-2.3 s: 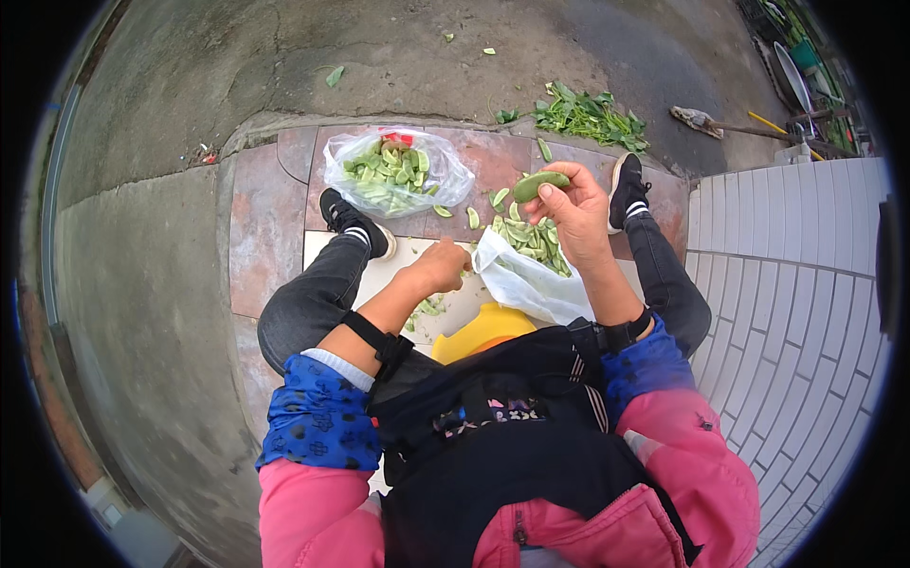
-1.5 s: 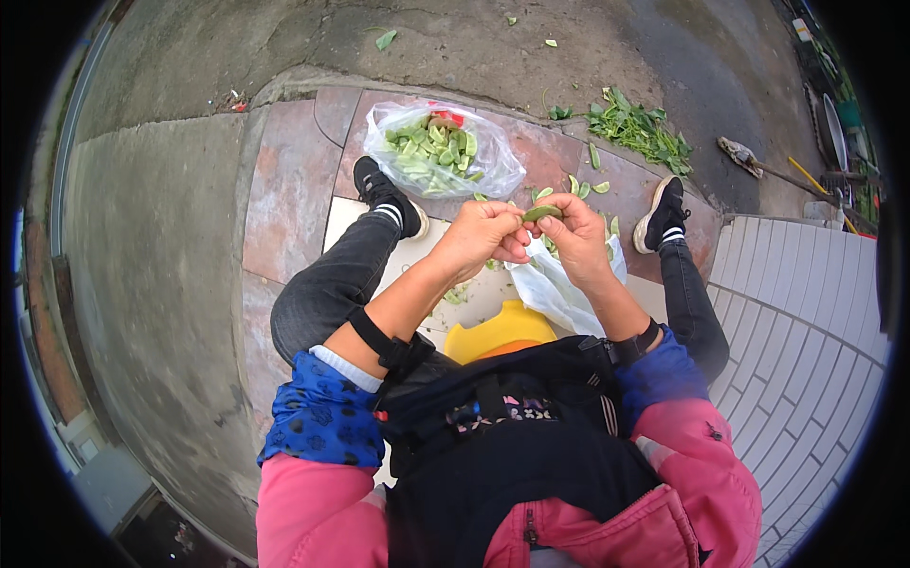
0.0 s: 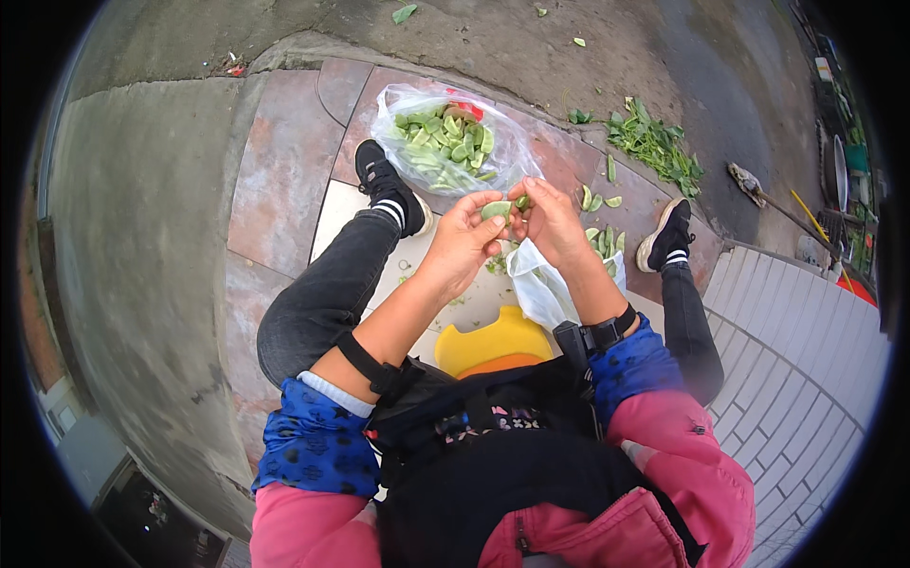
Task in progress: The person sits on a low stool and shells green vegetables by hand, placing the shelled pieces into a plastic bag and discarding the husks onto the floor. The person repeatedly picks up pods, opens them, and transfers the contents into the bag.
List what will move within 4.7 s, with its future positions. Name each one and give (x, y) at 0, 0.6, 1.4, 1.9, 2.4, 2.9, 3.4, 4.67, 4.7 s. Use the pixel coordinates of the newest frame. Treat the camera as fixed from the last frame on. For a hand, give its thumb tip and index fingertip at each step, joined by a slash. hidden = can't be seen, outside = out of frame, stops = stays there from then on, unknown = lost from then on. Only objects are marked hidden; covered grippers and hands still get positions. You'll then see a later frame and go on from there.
clear plastic bag with red logo: (452, 142) (452, 142) (452, 142) (459, 144) (441, 117) (426, 136) stops
white plastic bag of bean pods: (552, 284) (552, 284) (552, 284) (552, 284) (552, 284) (557, 286) (556, 285) (557, 234) (560, 233)
flat green bean pod: (505, 207) (549, 205) hidden hidden hidden hidden hidden hidden hidden
left hand: (504, 218)/(500, 200) (489, 252)/(485, 217) (477, 271)/(469, 249) (417, 157)/(405, 121) (365, 156)/(355, 101) (482, 245)/(491, 202) (509, 275)/(509, 265) (522, 239)/(530, 223) (528, 239)/(535, 225)
right hand: (520, 195)/(517, 200) (531, 200)/(536, 207) (530, 190)/(536, 188) (571, 180)/(555, 137) (584, 139)/(578, 100) (525, 323)/(511, 308) (575, 310)/(572, 308) (555, 248)/(558, 242) (557, 248)/(560, 241)

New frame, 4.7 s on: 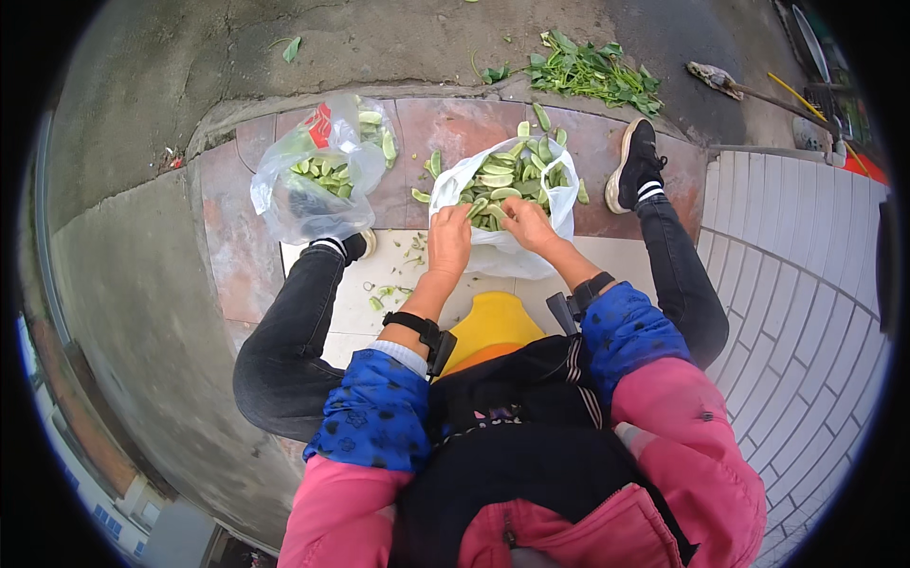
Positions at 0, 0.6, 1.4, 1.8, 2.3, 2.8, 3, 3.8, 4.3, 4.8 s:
flat green bean pod: (505, 195) (507, 225) (464, 222) (396, 211) (342, 176) (362, 177) (387, 194) (453, 246) hidden hidden
left hand: (466, 225)/(469, 209) (460, 252)/(465, 249) (432, 268)/(447, 273) (427, 281)/(420, 272) (423, 295)/(408, 284) (405, 301)/(387, 293) (418, 309)/(401, 301) (440, 262)/(434, 261) (441, 274)/(434, 250) (463, 256)/(465, 242)
right hand: (505, 222)/(505, 215) (506, 250)/(501, 239) (459, 241)/(461, 218) (395, 216)/(388, 201) (356, 191)/(347, 177) (360, 185)/(359, 175) (401, 190)/(395, 197) (480, 223)/(469, 234) (503, 220)/(512, 209) (493, 250)/(491, 247)

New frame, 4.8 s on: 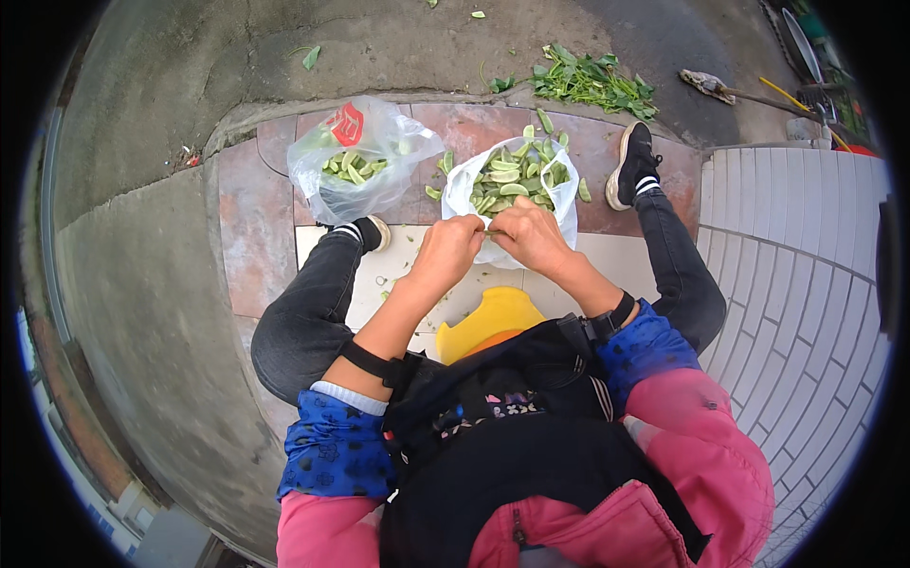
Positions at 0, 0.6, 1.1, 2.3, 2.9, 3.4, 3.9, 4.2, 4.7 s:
flat green bean pod: (488, 231) (517, 207) (490, 215) hidden hidden hidden hidden hidden hidden
flat green bean pod: hidden hidden hidden hidden (476, 220) (488, 232) (504, 217) (498, 221) (477, 184)
left hand: (477, 237)/(479, 224) (475, 263)/(476, 246) (476, 234)/(490, 241) (447, 285)/(442, 273) (459, 236)/(461, 229) (469, 231)/(478, 229) (479, 249)/(487, 245) (475, 241)/(486, 256) (450, 255)/(441, 263)
right hand: (504, 233)/(502, 230) (520, 209)/(518, 202) (495, 216)/(492, 199) (474, 198)/(467, 196) (484, 233)/(481, 219) (492, 242)/(491, 230) (501, 224)/(502, 212) (494, 230)/(492, 217) (468, 198)/(467, 190)

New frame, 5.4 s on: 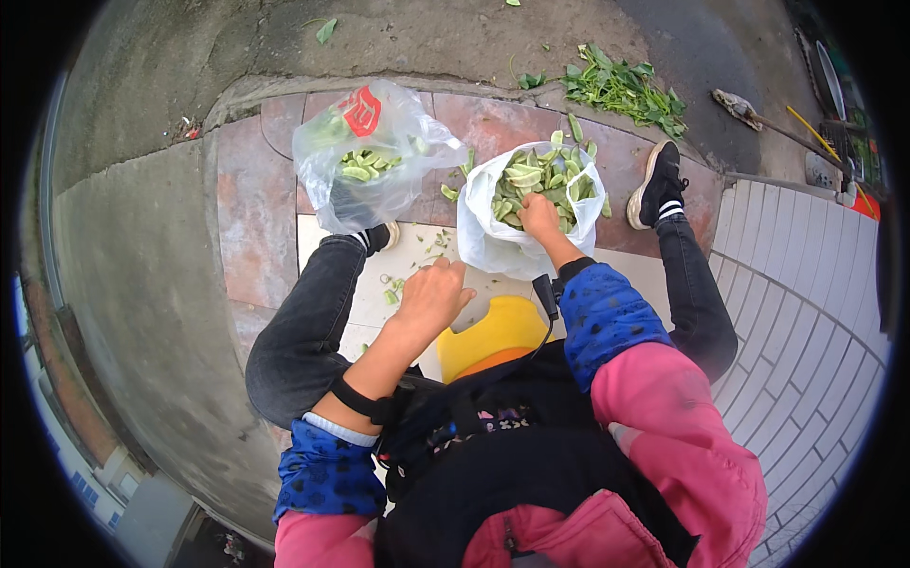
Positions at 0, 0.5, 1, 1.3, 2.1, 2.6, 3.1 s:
flat green bean pod: hidden (510, 252) (509, 263) (537, 238) (507, 247) (478, 253) (485, 215)
left hand: (467, 296)/(456, 278) (488, 254)/(491, 235) (495, 255)/(494, 255) (475, 266)/(472, 253) (478, 257)/(481, 277) (442, 249)/(446, 269) (444, 259)/(451, 270)
right hand: (524, 211)/(528, 204) (522, 260)/(519, 254) (519, 271)/(522, 264) (547, 237)/(546, 216) (515, 244)/(518, 225) (482, 258)/(495, 249) (467, 229)/(463, 206)

